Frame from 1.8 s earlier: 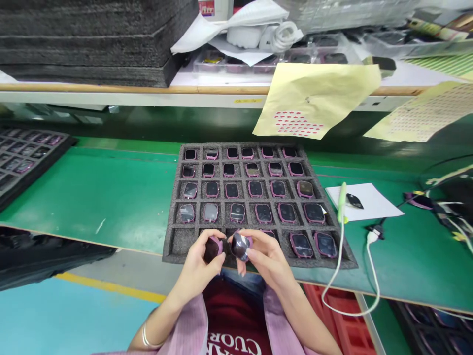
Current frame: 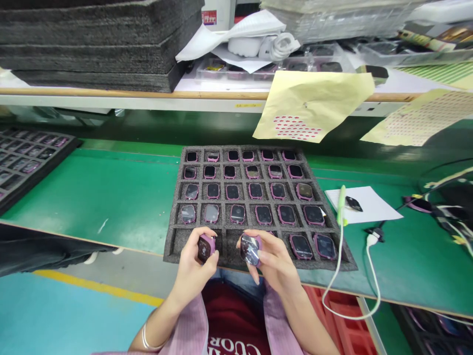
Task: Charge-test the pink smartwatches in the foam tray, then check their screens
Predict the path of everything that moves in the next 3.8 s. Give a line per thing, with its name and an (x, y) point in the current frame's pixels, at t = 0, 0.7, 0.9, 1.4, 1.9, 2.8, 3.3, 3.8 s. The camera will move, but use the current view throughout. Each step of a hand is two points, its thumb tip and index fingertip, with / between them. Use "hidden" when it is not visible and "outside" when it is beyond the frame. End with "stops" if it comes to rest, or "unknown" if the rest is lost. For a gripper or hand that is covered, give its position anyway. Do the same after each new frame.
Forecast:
pink smartwatch: (205, 248) (203, 247) (202, 247) (214, 243) (216, 243) (202, 244) (194, 242) (185, 240)
pink smartwatch: (251, 249) (254, 250) (251, 248) (245, 243) (245, 243) (242, 239) (236, 238) (242, 238)
left hand: (217, 251)/(213, 236) (213, 248)/(208, 236) (212, 248)/(208, 236) (214, 245)/(216, 222) (217, 245)/(219, 223) (207, 241)/(209, 224) (206, 251)/(197, 221) (195, 252)/(191, 226)
right hand: (258, 252)/(247, 232) (263, 251)/(252, 234) (259, 250)/(248, 231) (247, 248)/(239, 222) (246, 245)/(241, 219) (237, 249)/(234, 220) (235, 244)/(231, 222) (237, 237)/(237, 225)

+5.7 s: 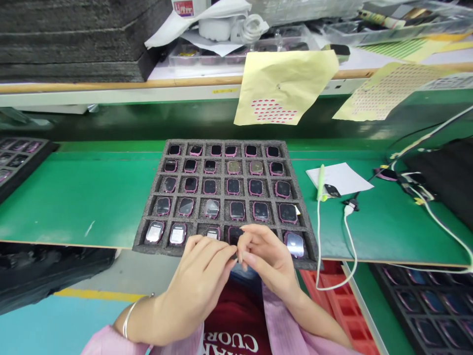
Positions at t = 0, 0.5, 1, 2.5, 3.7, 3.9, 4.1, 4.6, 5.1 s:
pink smartwatch: (235, 236) (235, 236) (235, 236) (250, 242) (248, 245) (247, 245) (247, 245) (245, 247) (243, 251)
pink smartwatch: hidden hidden hidden (285, 246) (276, 244) (279, 248) (278, 248) stops
left hand: (229, 259)/(239, 254) (239, 263)/(247, 264) (241, 262)/(249, 274) (249, 243)/(252, 241) (254, 249)/(250, 222) (253, 249)/(249, 222) (253, 249)/(249, 223) (251, 250)/(251, 229) (247, 253)/(250, 235)
right hand: (245, 253)/(242, 228) (258, 265)/(253, 237) (260, 254)/(259, 229) (293, 245)/(283, 224) (291, 243)/(275, 223) (294, 244)/(275, 226) (296, 245)/(276, 227) (290, 247)/(274, 228) (293, 252)/(279, 233)

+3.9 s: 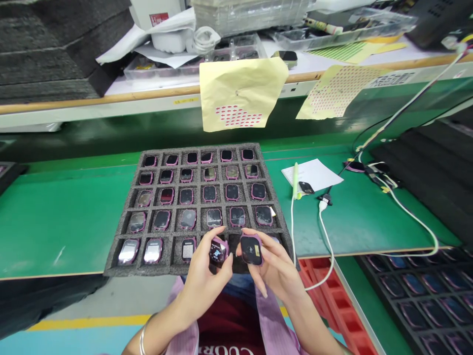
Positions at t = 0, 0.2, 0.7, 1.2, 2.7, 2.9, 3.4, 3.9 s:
left hand: (226, 255)/(221, 228) (225, 255)/(221, 229) (223, 256)/(223, 234) (220, 260)/(222, 241) (217, 252)/(217, 229) (216, 254)/(219, 230) (218, 254)/(221, 232) (223, 254)/(222, 239)
right hand: (260, 246)/(244, 230) (261, 247)/(244, 230) (256, 250)/(243, 231) (258, 255)/(246, 236) (252, 255)/(243, 233) (250, 252)/(244, 228) (252, 251)/(246, 228) (251, 255)/(241, 230)

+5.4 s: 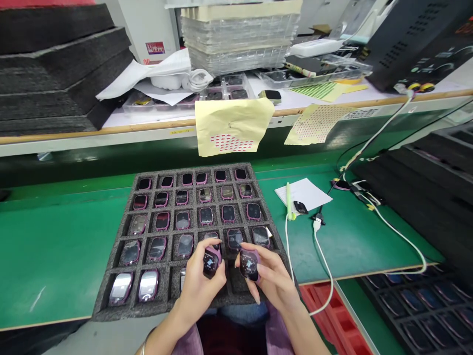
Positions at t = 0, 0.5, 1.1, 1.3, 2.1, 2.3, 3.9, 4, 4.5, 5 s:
pink smartwatch: (211, 261) (211, 263) (210, 268) (215, 262) (216, 266) (211, 265) hidden hidden hidden (206, 276)
pink smartwatch: (249, 264) (250, 267) (251, 271) (246, 267) (251, 266) (245, 262) (253, 281) (253, 280) (248, 271) (248, 274)
left hand: (219, 260)/(219, 242) (219, 263)/(217, 243) (221, 268)/(216, 245) (223, 269)/(215, 237) (220, 266)/(220, 241) (226, 271)/(219, 247) unknown
right hand: (256, 263)/(243, 244) (257, 265)/(243, 245) (259, 271)/(244, 244) (252, 272)/(240, 245) (252, 267)/(246, 235) (253, 268)/(243, 238) (260, 284)/(246, 255) (259, 282)/(244, 254) (252, 293)/(239, 263) (258, 281)/(237, 252)

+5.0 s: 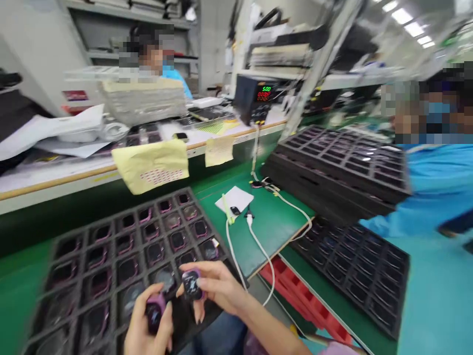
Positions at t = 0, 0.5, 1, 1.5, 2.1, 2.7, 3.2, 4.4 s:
pink smartwatch: (154, 313) (161, 298) (163, 298) (160, 307) (160, 307) (160, 311) (159, 310) (159, 303)
left hand: (174, 296)/(162, 285) (159, 299)/(162, 271) (164, 300)/(165, 272) (173, 300)/(167, 286) (172, 303)/(168, 287) (171, 305)/(165, 294) (169, 305)/(164, 295) (161, 301)/(164, 276)
right hand: (199, 284)/(182, 268) (192, 280)/(183, 252) (192, 278)/(183, 252) (192, 278)/(180, 262) (192, 276)/(179, 263) (194, 278)/(181, 264) (195, 278)/(183, 262) (192, 283)/(182, 262)

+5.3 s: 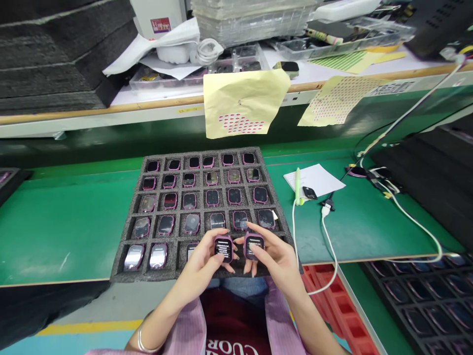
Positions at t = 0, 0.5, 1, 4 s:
pink smartwatch: (223, 249) (218, 252) (215, 252) (214, 254)
pink smartwatch: (254, 247) (252, 249) (245, 251) (245, 251)
pink smartwatch: hidden hidden (269, 245) (261, 257)
left hand: (226, 250)/(230, 231) (224, 248)/(226, 232) (219, 247)/(223, 231) (224, 256)/(222, 241)
right hand: (251, 244)/(246, 222) (250, 258)/(245, 228) (265, 248)/(261, 240) (270, 257)/(254, 236)

